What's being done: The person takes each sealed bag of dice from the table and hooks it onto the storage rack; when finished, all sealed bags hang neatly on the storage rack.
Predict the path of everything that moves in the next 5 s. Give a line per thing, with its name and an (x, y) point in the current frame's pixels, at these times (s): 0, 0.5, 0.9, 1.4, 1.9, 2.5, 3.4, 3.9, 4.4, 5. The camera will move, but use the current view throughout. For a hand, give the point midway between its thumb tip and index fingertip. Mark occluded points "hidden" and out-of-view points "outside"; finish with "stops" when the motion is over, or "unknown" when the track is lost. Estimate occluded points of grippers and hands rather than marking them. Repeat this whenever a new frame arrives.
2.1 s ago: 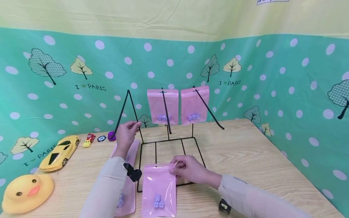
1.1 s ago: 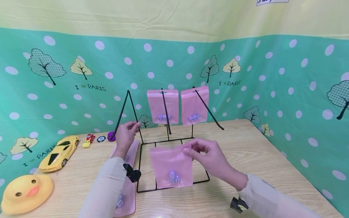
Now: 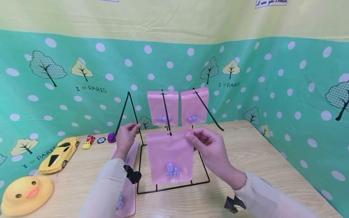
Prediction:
pink sealed bag of dice: (171, 157) (170, 145) (168, 139) (166, 127) (165, 119) (165, 113) (162, 111) stops
right hand: (185, 137) (181, 128) (179, 122) (176, 113) (173, 106) (172, 102) (172, 102) (172, 106) (174, 116) (188, 137)

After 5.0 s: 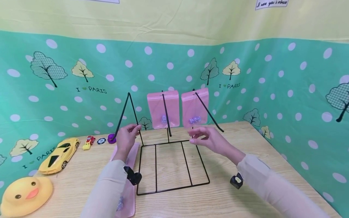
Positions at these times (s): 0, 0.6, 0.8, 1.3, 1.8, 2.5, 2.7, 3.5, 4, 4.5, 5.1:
left hand: (137, 127) (137, 126) (137, 126) (137, 127) (138, 127) (138, 127) (138, 127) (138, 127) (138, 127) (137, 128) (120, 139)
right hand: (188, 138) (196, 139) (195, 135) (192, 132) stops

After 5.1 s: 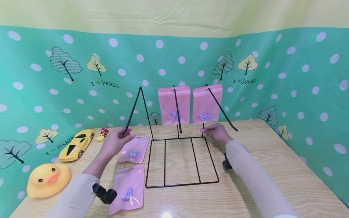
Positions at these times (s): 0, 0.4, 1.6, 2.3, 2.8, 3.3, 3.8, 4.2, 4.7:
pink sealed bag of dice: (128, 190) (128, 190) (126, 189) (129, 188) (128, 189) (129, 186) (122, 174) (118, 173) (114, 167)
left hand: (130, 133) (124, 156) (123, 174) (123, 174) (122, 171) (121, 170) (113, 162) (110, 159) (108, 145)

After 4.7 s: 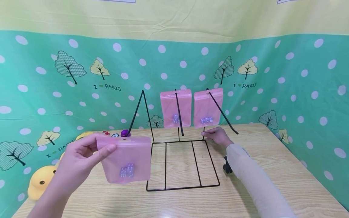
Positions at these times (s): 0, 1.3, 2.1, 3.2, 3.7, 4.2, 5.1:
pink sealed bag of dice: (126, 159) (132, 142) (139, 121) (142, 111) stops
left hand: (111, 146) (123, 127) (130, 107) (132, 97) (133, 98) (132, 99) (116, 117)

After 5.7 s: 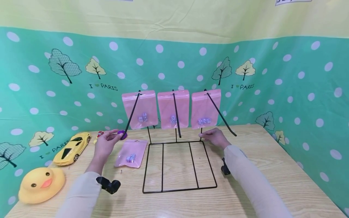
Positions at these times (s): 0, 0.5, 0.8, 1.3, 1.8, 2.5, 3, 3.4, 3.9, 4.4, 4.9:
pink sealed bag of dice: (131, 154) (131, 154) (131, 154) (133, 154) (133, 153) (131, 152) (128, 152) (128, 155) (129, 156) (131, 159) (129, 165)
left hand: (117, 133) (120, 140) (122, 144) (125, 145) (123, 143) (123, 138) (120, 137) (121, 139) (121, 142) (120, 147) (112, 150)

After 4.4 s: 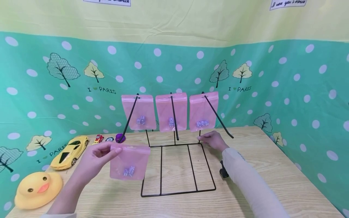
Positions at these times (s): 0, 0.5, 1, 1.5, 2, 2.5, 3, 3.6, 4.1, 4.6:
pink sealed bag of dice: (129, 162) (127, 167) (123, 165) (123, 162) (126, 156) (128, 145) (131, 136) (133, 127) (135, 122) (137, 117)
left hand: (118, 150) (110, 153) (103, 150) (104, 145) (109, 139) (114, 129) (118, 120) (121, 112) (123, 107) (124, 105)

